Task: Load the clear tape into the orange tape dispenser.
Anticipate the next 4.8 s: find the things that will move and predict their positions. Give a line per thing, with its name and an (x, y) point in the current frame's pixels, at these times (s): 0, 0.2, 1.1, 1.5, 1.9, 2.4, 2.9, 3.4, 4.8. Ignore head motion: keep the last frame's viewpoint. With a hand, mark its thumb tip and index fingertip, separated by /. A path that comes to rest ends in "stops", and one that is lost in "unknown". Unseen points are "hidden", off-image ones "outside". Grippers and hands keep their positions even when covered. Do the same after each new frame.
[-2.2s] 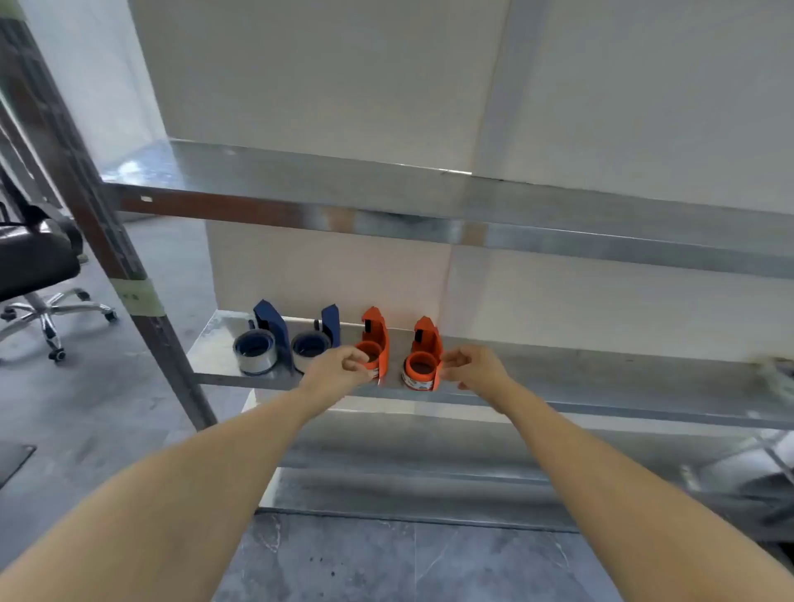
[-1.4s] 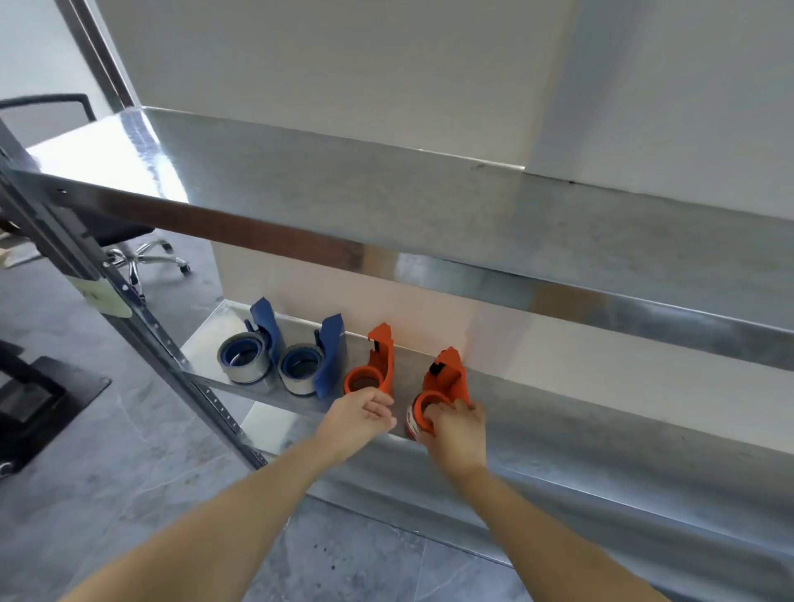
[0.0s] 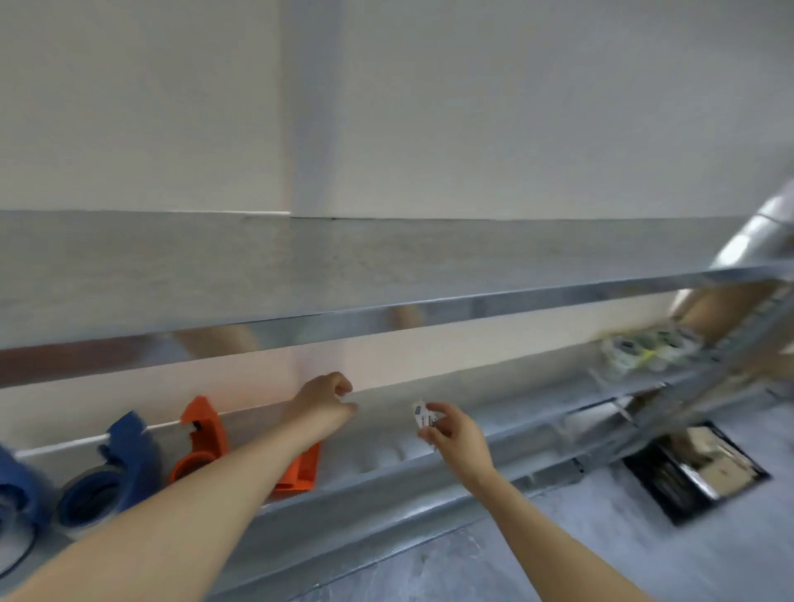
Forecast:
empty printed tape core: (424, 416) (507, 417) (735, 402) (701, 365) (678, 359) (651, 359) (640, 362) hidden hidden
clear tape roll: (620, 354) (620, 354) (620, 354) (620, 354) (621, 353) (586, 354) (552, 367) (580, 439) (307, 448)
left hand: (356, 405)/(350, 390) (445, 406)/(436, 390) (669, 405)/(662, 393) (647, 359)/(640, 350) (624, 354)/(625, 357) (592, 354)/(590, 350) (568, 373)/(553, 366) (595, 451)/(595, 449) (322, 466)/(326, 454)
right hand: (423, 432)/(425, 409) (504, 433)/(507, 411) (737, 413)/(735, 405) (703, 373)/(702, 369) (682, 366)/(679, 362) (656, 366)/(665, 367) (638, 370)/(643, 369) (593, 377)/(584, 367) (322, 429)/(320, 444)

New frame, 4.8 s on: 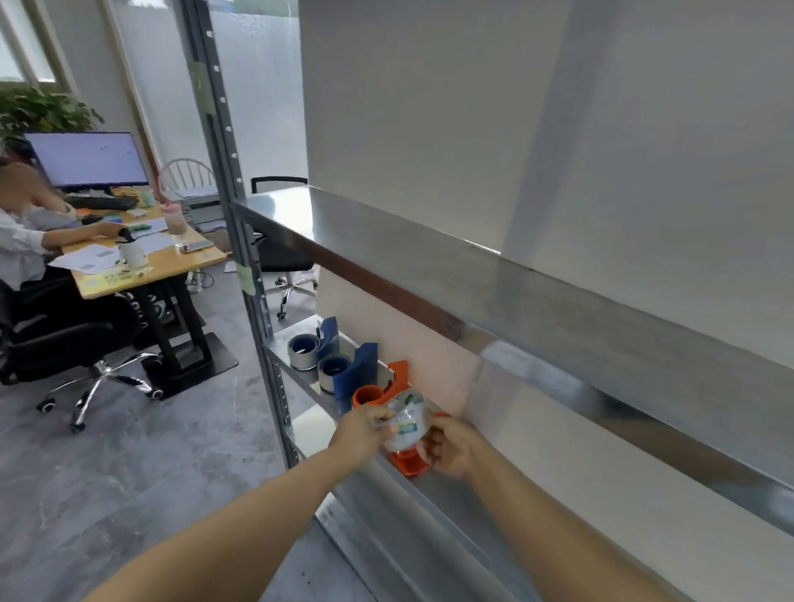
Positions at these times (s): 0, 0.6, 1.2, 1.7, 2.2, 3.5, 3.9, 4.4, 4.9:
orange tape dispenser: (409, 460) (411, 441) (381, 429) (403, 426) (408, 414) (411, 381) (415, 397) (405, 387) (399, 393)
clear tape roll: (404, 420) (446, 425) (413, 416) (428, 436) (413, 425) (398, 415) (397, 422) (386, 412) (388, 421)
left hand: (396, 432)/(404, 427) (423, 418)/(427, 415) (396, 423)/(430, 407) (397, 417)/(400, 421) (417, 400)/(429, 412) (410, 422)/(427, 409) (395, 455)/(415, 447) (381, 447)/(401, 439) (401, 427)/(408, 421)
right hand: (421, 416)/(413, 426) (463, 413)/(457, 421) (427, 412)/(448, 407) (438, 436)/(435, 443) (424, 441)/(423, 437) (481, 363)/(465, 376) (488, 378)/(466, 382) (449, 376)/(446, 372) (457, 406)/(431, 409)

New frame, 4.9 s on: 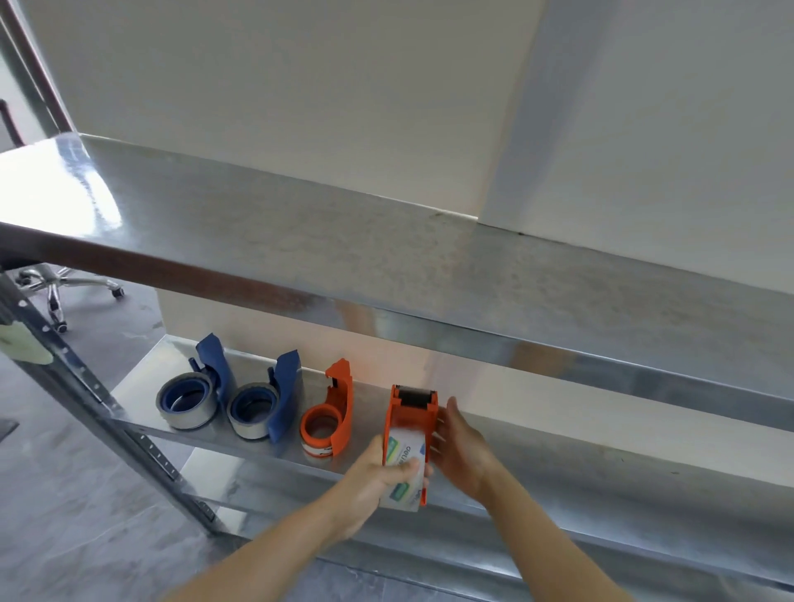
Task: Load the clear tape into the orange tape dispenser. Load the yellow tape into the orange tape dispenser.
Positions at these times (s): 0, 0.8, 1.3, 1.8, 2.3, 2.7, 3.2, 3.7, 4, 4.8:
orange tape dispenser: (411, 431) (409, 429) (395, 446) (403, 434) stops
orange tape dispenser: (330, 413) (330, 413) (330, 413) (330, 413) (324, 400) (337, 396) (337, 414) (337, 426) (339, 428) hidden
empty tape core with blue logo: (319, 442) (319, 442) (319, 442) (319, 442) (310, 441) (315, 426) (347, 406) (390, 388) (433, 390) outside
clear tape roll: (404, 467) (413, 451) (402, 443) stops
left hand: (419, 465)/(415, 448) (425, 428)/(421, 428) (348, 424)/(334, 395) (267, 436)/(248, 405) (258, 435)/(242, 406) (265, 437)/(252, 410) (313, 418)/(308, 432) (316, 421)/(303, 399) (347, 408)/(342, 389) outside
right hand: (449, 400)/(416, 413) (405, 455)/(415, 419) (390, 446)/(396, 403) (331, 434)/(324, 397) (303, 438)/(312, 442) (308, 435)/(314, 436) (338, 421)/(336, 422) (376, 405)/(381, 408) (425, 413)/(432, 413) outside

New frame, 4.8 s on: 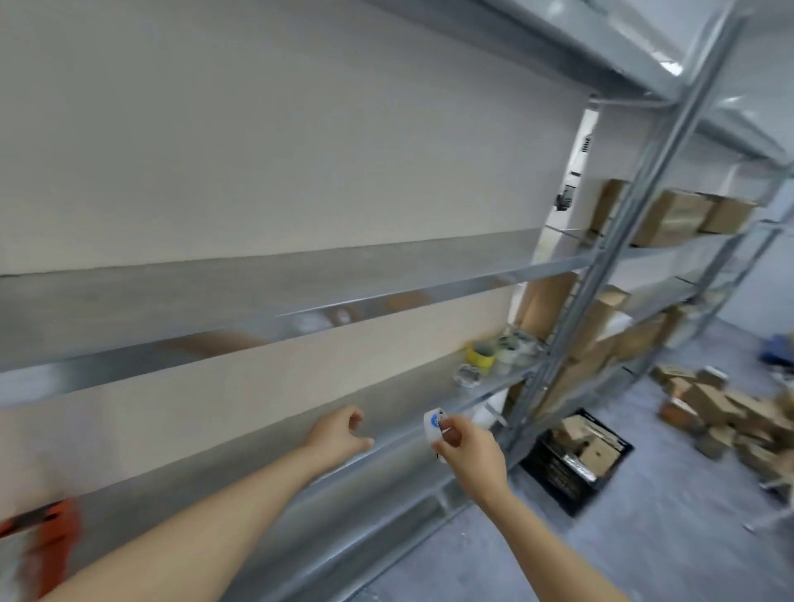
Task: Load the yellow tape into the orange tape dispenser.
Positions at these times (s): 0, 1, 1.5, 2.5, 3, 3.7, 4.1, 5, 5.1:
empty tape core with blue logo: (435, 426) (549, 354) (528, 349) (494, 364) hidden hidden hidden hidden hidden
yellow tape roll: (480, 355) (480, 355) (483, 353) (426, 353) (410, 401) outside outside outside outside
left hand: (380, 440)/(368, 421) (509, 365)/(500, 359) (488, 351)/(487, 352) (429, 357)/(437, 356) (416, 415)/(419, 408) outside outside outside outside
right hand: (446, 440)/(444, 426) (553, 360)/(551, 355) (532, 353)/(531, 349) (499, 377)/(502, 367) (425, 370)/(416, 371) (198, 546)/(180, 548) (22, 585)/(0, 587) outside outside

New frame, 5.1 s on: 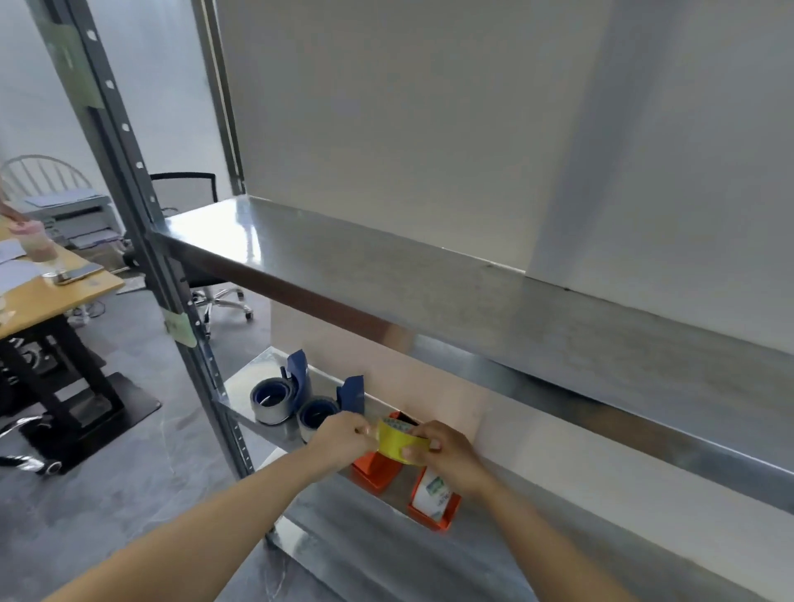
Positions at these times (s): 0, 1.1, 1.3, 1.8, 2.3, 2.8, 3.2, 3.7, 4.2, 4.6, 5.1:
orange tape dispenser: (378, 463) (378, 463) (378, 463) (385, 446) (380, 413) (359, 405) (357, 409) (355, 419) (352, 422) (337, 412) (372, 413)
yellow tape roll: (401, 441) (378, 440) (384, 440) (390, 443) (374, 426) (355, 428) (347, 432) (351, 462) (349, 456) (342, 458) (374, 456)
left hand: (377, 446)/(366, 449) (374, 423)/(361, 421) (379, 404)/(375, 412) (381, 425)/(393, 442) (388, 417)/(397, 410) (363, 383)/(380, 382) (356, 441)/(369, 424) (370, 465)/(384, 448) (353, 482)/(375, 448) (350, 462)/(363, 450) (390, 452)/(387, 444)
right hand: (402, 448)/(403, 436) (379, 434)/(391, 431) (397, 436)/(392, 444) (400, 442)/(392, 446) (381, 429)/(396, 415) (368, 415)/(367, 417) (417, 377)/(423, 384) (424, 367)/(419, 389) (404, 393)/(400, 394) (405, 392)/(385, 405) (420, 407)/(398, 416)

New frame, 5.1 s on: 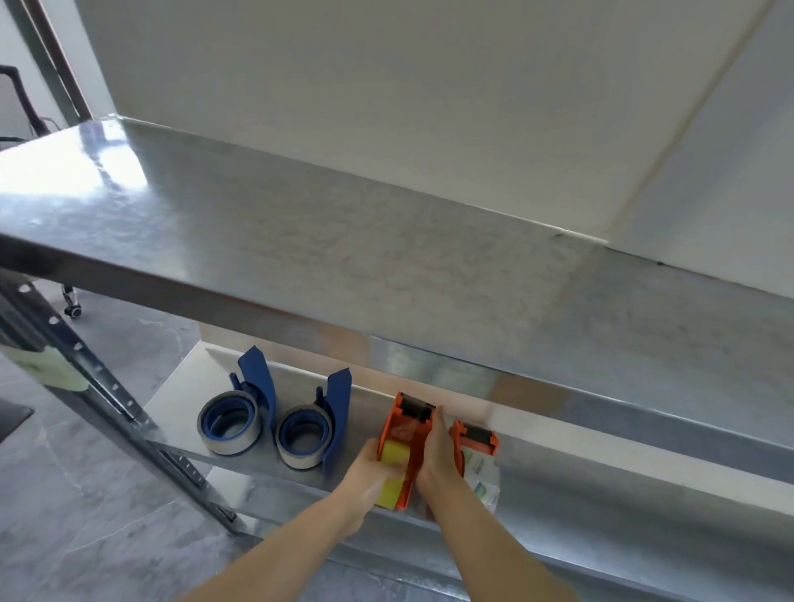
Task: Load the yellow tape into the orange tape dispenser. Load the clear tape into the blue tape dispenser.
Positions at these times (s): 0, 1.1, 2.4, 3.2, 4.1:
orange tape dispenser: (404, 444) (395, 447) (405, 423) stops
yellow tape roll: (392, 473) (391, 458) (396, 447) stops
blue tape dispenser: (319, 425) (319, 425) (311, 441) (309, 437) (372, 440)
whitish used tape roll: (304, 438) (304, 438) (323, 422) (345, 433) outside
left hand: (416, 468)/(403, 453) (304, 476)/(288, 471) (291, 423)/(299, 424) (304, 416)/(306, 409) outside/(758, 587)
right hand: (440, 406)/(414, 421) (380, 447)/(389, 411) (307, 437)/(309, 423) (338, 439)/(373, 407) outside

